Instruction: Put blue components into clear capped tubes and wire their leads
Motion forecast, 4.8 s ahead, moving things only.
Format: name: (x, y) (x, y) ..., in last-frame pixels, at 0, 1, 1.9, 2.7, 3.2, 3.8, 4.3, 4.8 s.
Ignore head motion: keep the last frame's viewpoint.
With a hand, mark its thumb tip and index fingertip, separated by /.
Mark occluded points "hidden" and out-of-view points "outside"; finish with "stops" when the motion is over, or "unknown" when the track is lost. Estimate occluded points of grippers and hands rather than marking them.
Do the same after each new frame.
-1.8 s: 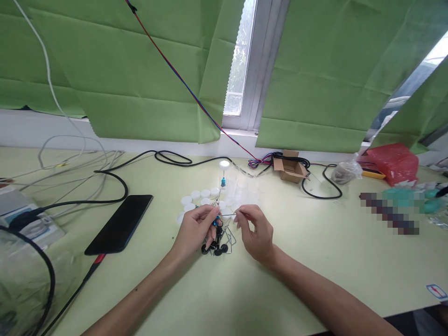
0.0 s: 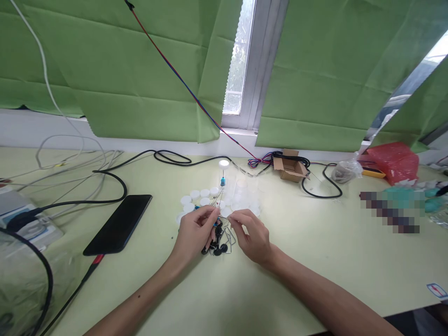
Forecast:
blue component with bent wire lead: (216, 223) (216, 222) (217, 223) (216, 222) (215, 221) (213, 214) (217, 209) (216, 212)
left hand: (222, 210)/(222, 218) (220, 209)/(221, 219) (220, 209)/(222, 220) (221, 209)/(222, 218) (220, 209)/(221, 218) (215, 205)/(218, 209) (219, 208)/(220, 199) (217, 204)/(221, 204)
right hand: (234, 221)/(228, 219) (232, 223)/(224, 219) (232, 222)/(227, 220) (230, 222)/(230, 228) (230, 223)/(231, 232) (229, 221)/(223, 222) (236, 215)/(228, 214) (235, 216)/(228, 215)

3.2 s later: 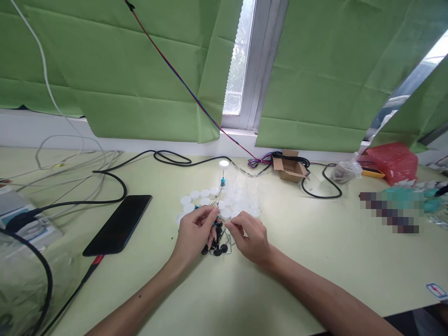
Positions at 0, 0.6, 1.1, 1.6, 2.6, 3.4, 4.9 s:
blue component with bent wire lead: (215, 221) (213, 215) (217, 210) (216, 213) (216, 216) stops
thin metal hex key: (223, 220) (221, 215) (226, 211) (225, 212) (225, 214) stops
left hand: (220, 209)/(221, 218) (215, 205)/(218, 210) (219, 208)/(220, 200) (217, 205)/(221, 205) (219, 208)/(220, 213) stops
right hand: (230, 223)/(231, 232) (229, 221)/(223, 223) (236, 215)/(228, 215) (236, 216)/(228, 215) (234, 218)/(226, 220) (228, 214)/(227, 225) (231, 220)/(224, 219)

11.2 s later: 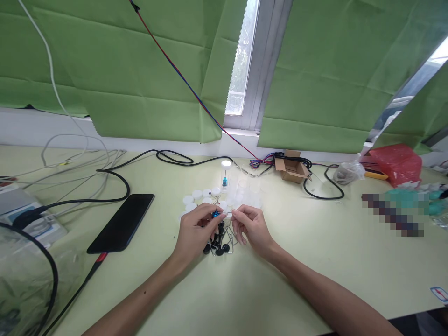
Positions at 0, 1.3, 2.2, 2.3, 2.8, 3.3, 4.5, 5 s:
right hand: (232, 210)/(233, 223) (235, 216)/(230, 216) (236, 209)/(237, 220) (235, 207)/(237, 220) (235, 205)/(238, 220) (234, 207)/(234, 211) (233, 213)/(231, 220) (232, 210)/(231, 219)

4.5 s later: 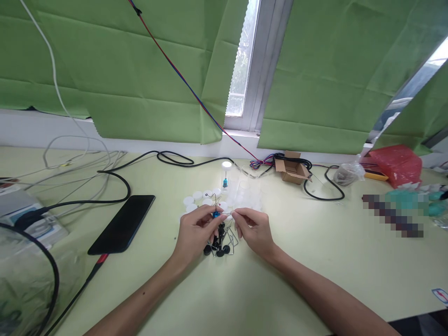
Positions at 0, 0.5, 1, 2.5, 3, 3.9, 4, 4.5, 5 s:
thin metal hex key: (228, 214) (228, 213) (227, 213) (235, 220) (235, 222) (232, 218) stops
left hand: (227, 216)/(224, 215) (227, 217)/(224, 218) (226, 213)/(222, 215) (230, 222)/(228, 225) stops
right hand: (234, 214)/(231, 221) (233, 211)/(232, 220) (230, 222)/(230, 210) (242, 217)/(242, 231) (242, 212)/(242, 227) (239, 219)/(239, 219) (239, 219)/(239, 221) (239, 218)/(237, 226) (237, 216)/(238, 227)

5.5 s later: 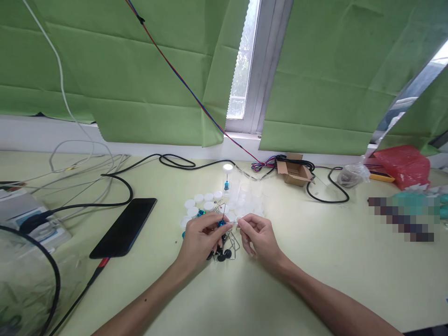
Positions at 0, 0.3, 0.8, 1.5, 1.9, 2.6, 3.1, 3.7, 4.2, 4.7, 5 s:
right hand: (239, 219)/(242, 232) (236, 228)/(238, 220) (239, 225)/(236, 225) (241, 219)/(243, 234) (240, 215)/(243, 233) (238, 221)/(239, 216) (240, 223)/(238, 220) (240, 221)/(237, 226) (239, 220)/(241, 233) (239, 219)/(242, 234) (239, 220)/(247, 238)

